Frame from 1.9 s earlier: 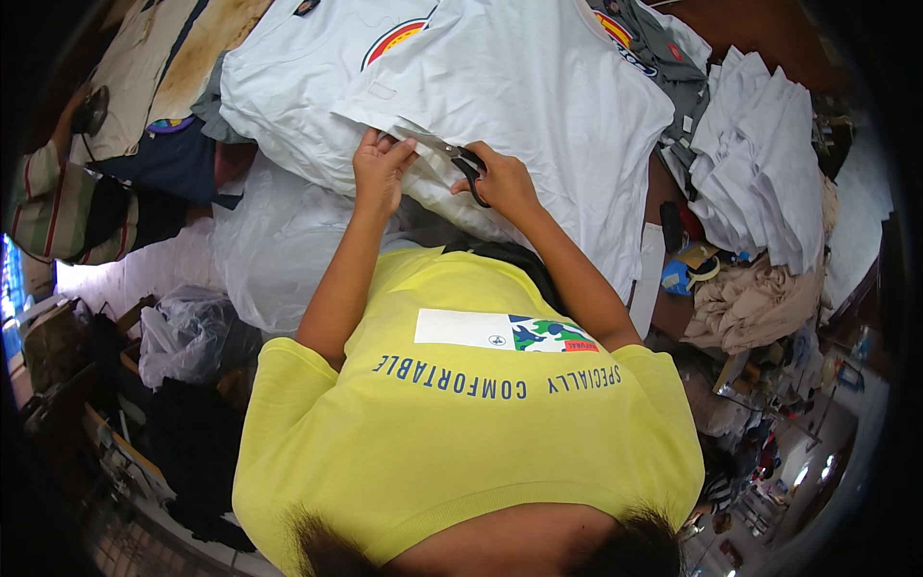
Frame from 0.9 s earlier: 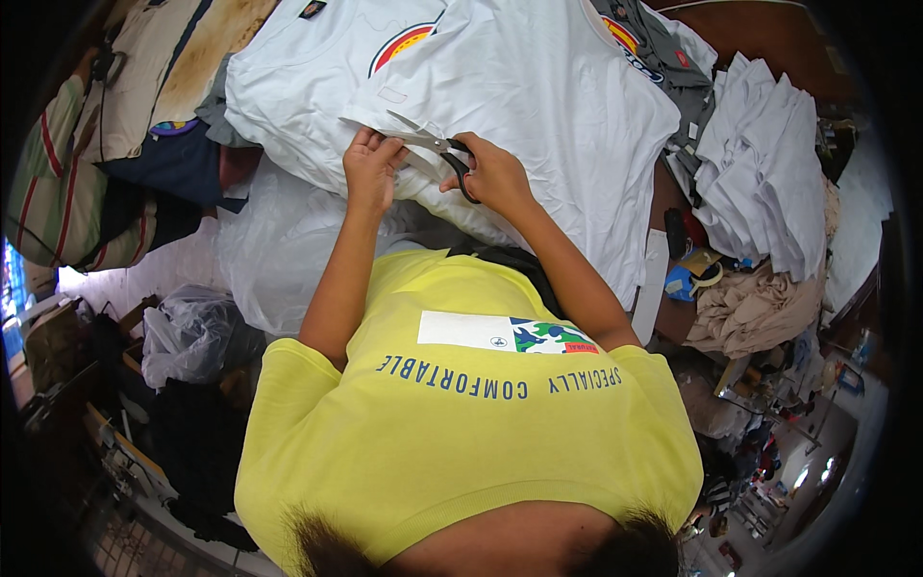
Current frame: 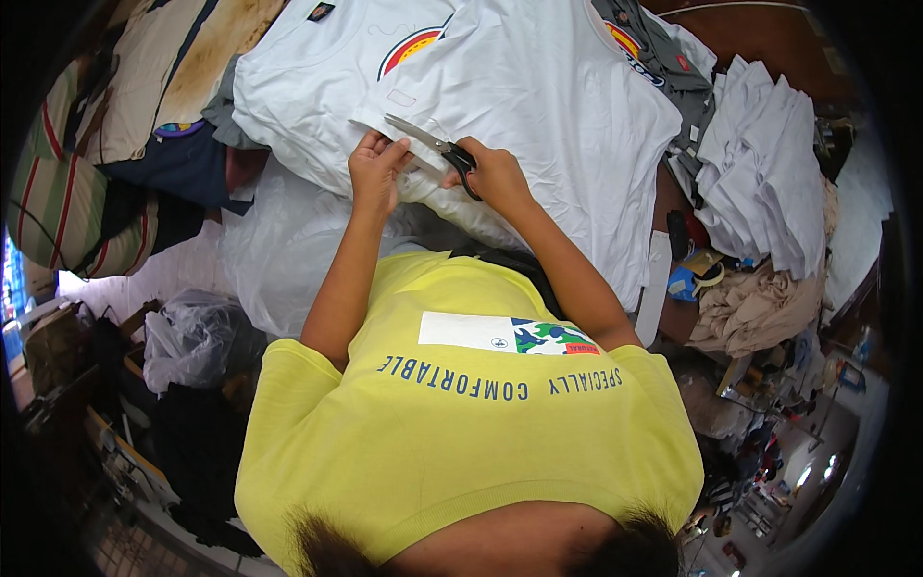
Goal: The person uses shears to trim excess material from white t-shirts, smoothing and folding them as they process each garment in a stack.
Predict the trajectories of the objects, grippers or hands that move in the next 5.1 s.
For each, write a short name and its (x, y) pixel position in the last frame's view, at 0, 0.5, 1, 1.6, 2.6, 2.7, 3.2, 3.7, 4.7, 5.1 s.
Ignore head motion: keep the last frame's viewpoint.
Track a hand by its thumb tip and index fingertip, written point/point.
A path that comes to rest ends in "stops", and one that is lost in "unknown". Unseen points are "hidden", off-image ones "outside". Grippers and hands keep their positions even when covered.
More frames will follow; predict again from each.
black-handled shears: (446, 150) (438, 145) (468, 158) (611, 251) (656, 302) (657, 299) (676, 239) (640, 214) (630, 192) (550, 177)
white sleeveless Dickies t-shirt: (534, 104) (533, 105) (531, 113) (522, 128) (549, 149) (547, 155) (560, 137) (562, 132) (550, 134) (566, 128)
left hand: (405, 140)/(397, 124) (405, 140)/(398, 124) (385, 123)/(382, 116) (361, 117)/(358, 114) (348, 168)/(360, 149) (348, 172)/(359, 153) (402, 116)/(398, 119) (452, 159)/(454, 143) (403, 180)/(415, 159) (377, 157)/(396, 134)
right hand: (446, 180)/(461, 150) (436, 177)/(454, 147) (457, 190)/(479, 159) (588, 254)/(613, 250) (638, 297)/(655, 291) (636, 293)/(655, 286) (659, 227)/(675, 228) (629, 214)/(646, 204) (609, 200)/(623, 186) (565, 198)/(566, 180)

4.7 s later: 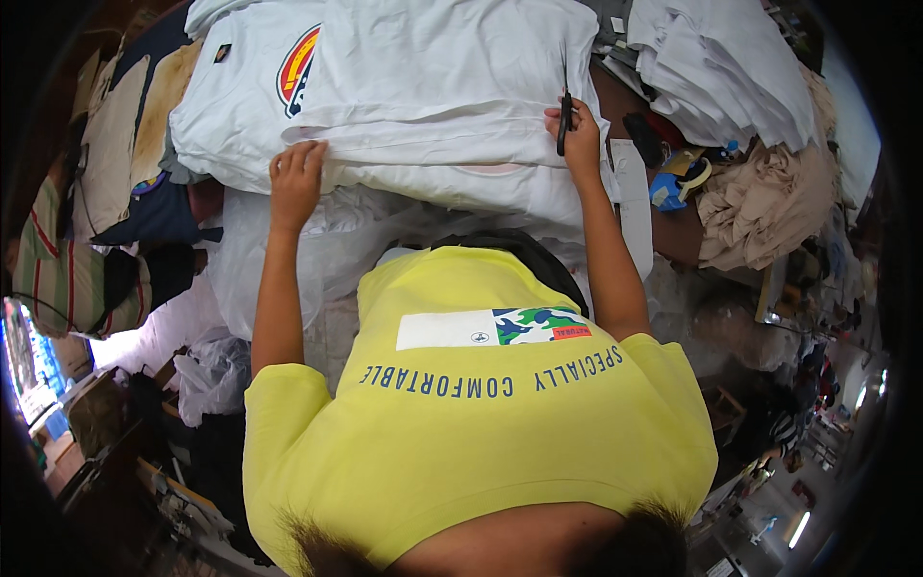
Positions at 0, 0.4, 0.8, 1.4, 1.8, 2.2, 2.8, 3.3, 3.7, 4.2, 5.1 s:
black-handled shears: (565, 105) (470, 116) (561, 72) (450, 35) (557, 195) (558, 190) (564, 208) (567, 221) (542, 199) (520, 175) (514, 172)
white sleeveless Dickies t-shirt: (447, 72) (465, 62) (449, 49) (462, 86) (457, 77) (477, 76) (479, 78) (484, 81) (473, 63) (468, 55) (461, 49)
left hand: (323, 163)/(325, 140) (297, 152)/(306, 125) (335, 169)/(333, 156) (505, 191)/(503, 193) (472, 171)/(474, 174) (515, 201)/(511, 195) (505, 183)/(499, 169) (479, 148)/(471, 131) (480, 150)/(475, 135) (479, 154)/(479, 136) (476, 145)/(468, 114)
right hand: (545, 120)/(558, 102) (494, 132)/(487, 113) (566, 80)/(561, 63) (457, 76)/(467, 40) (542, 219)/(557, 195) (533, 212)/(541, 192) (539, 226)/(552, 203) (545, 236)/(558, 215) (541, 224)/(554, 197) (519, 204)/(534, 171) (502, 208)/(526, 176)

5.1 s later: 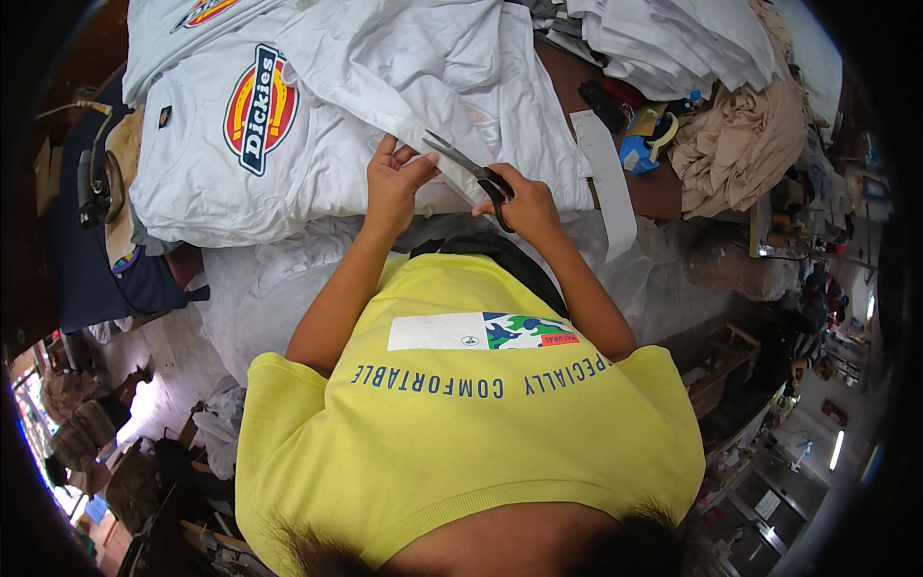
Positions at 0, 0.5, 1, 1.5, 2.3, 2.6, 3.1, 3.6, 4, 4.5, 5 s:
black-handled shears: (477, 172) (463, 159) (463, 155) (465, 159) (444, 138) (441, 134) (427, 124) (464, 132) (462, 147) (556, 183) (597, 159)
white sleeveless Dickies t-shirt: (397, 61) (396, 58) (395, 53) (394, 50) (393, 43) (391, 41) (390, 42) (391, 45) (399, 61) (431, 76) (439, 71)
left hand: (433, 155)/(418, 125) (425, 150)/(404, 116) (418, 142)/(394, 107) (409, 132)/(385, 99) (403, 125)/(379, 93) (404, 126)/(380, 90) (396, 122)/(375, 87) (404, 128)/(385, 101) (424, 134)/(419, 119) (384, 100)/(372, 89) (510, 153)/(498, 119)
right hand: (473, 210)/(491, 172) (462, 204)/(481, 161) (462, 201)/(484, 157) (460, 198)/(483, 162) (449, 180)/(471, 143) (446, 177)/(469, 142) (433, 172)/(458, 127) (452, 166)/(477, 139) (457, 178)/(469, 154) (548, 203)/(561, 174) (599, 178)/(605, 159)

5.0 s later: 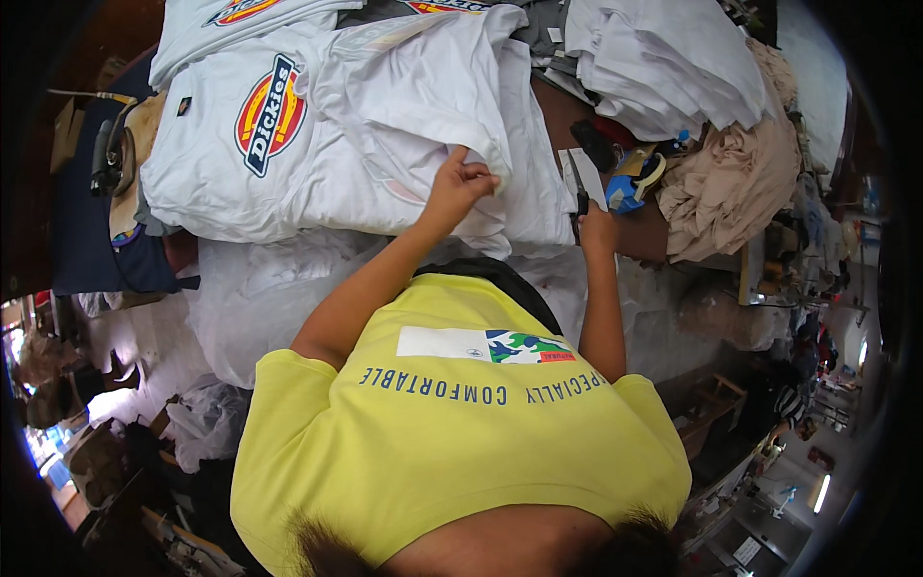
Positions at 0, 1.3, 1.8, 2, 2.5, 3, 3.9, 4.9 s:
black-handled shears: (581, 195) (586, 216) stops
white sleeveless Dickies t-shirt: (436, 98) (447, 133) (439, 146) (446, 166) (431, 149) (403, 138) (417, 160) (481, 174)
left hand: (494, 181)/(486, 149) (374, 184)/(366, 167) (323, 199)/(328, 188) (303, 220)/(318, 199) (307, 216)/(323, 204) (326, 189)/(346, 180) (333, 152)/(346, 151) (224, 247)/(247, 173)
right hand: (584, 216)/(593, 198) (656, 201)/(654, 191) (636, 211)/(633, 201) (633, 223)/(634, 212) (594, 222)/(593, 210) (402, 200)/(403, 171) (454, 159)/(461, 131) (763, 143)/(764, 92)

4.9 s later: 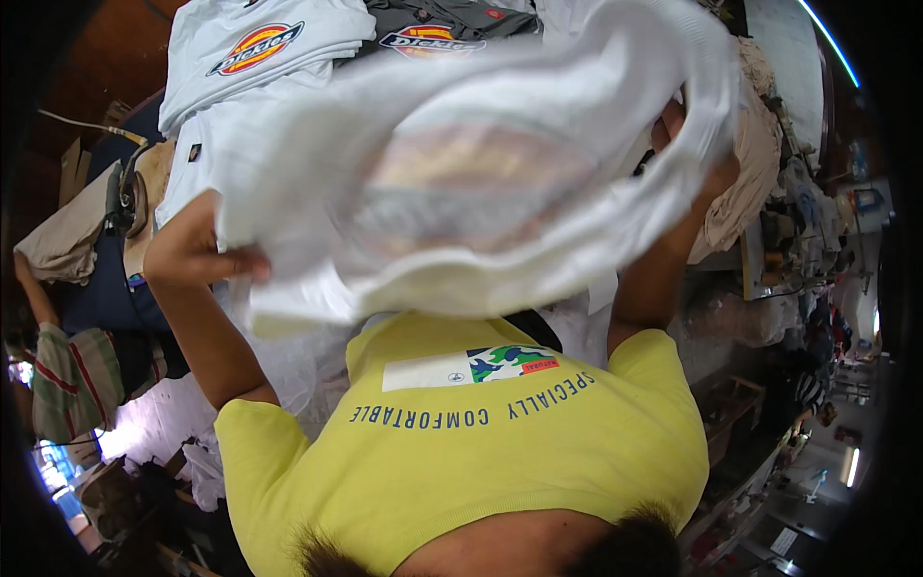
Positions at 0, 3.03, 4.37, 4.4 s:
white sleeveless Dickies t-shirt: (469, 195) (93, 61) (406, 186) (407, 186)
left hand: (245, 279)/(264, 211) (78, 130)/(79, 116) (263, 249)/(261, 243) (263, 250)/(261, 243)

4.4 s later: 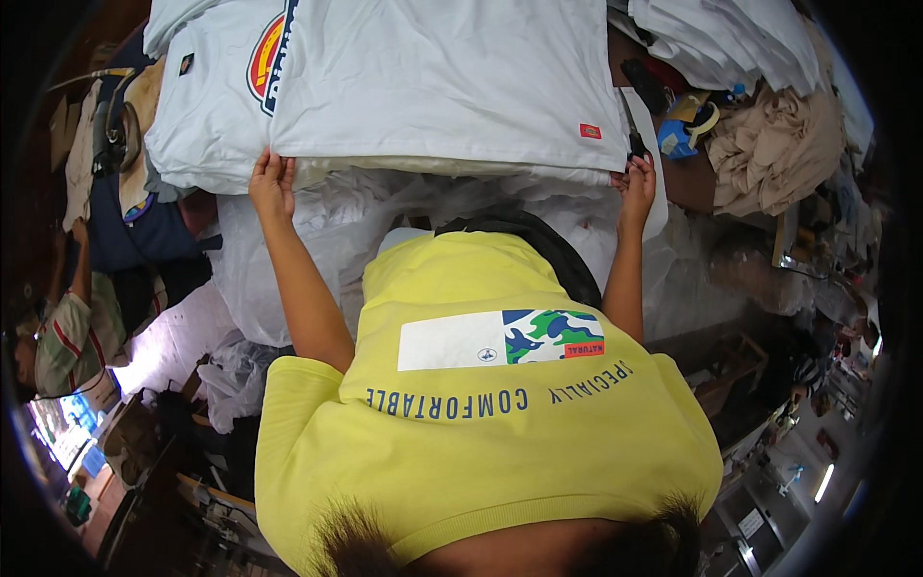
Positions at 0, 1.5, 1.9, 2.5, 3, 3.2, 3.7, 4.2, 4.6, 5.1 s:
white sleeveless Dickies t-shirt: (447, 79) (467, 70) (458, 120) (469, 92) (465, 161) (463, 162) (489, 170) (471, 161) (475, 129) (491, 138)
left hand: (273, 155)/(270, 147) (288, 168)/(280, 157) (347, 258)/(335, 250) (320, 79)/(315, 74) (335, 165)/(320, 170) (346, 119)/(327, 125) (371, 164)/(401, 164) (331, 93)/(334, 81) (374, 21)/(357, 10) (341, 110)/(392, 112)
right hand: (633, 167)/(635, 157) (613, 188)/(619, 181) (565, 264)/(574, 258) (589, 83)/(592, 80) (587, 175)/(588, 178) (538, 131)/(547, 129) (617, 164)/(601, 146) (602, 111)/(616, 104) (603, 36)/(607, 41) (615, 109)/(579, 105)

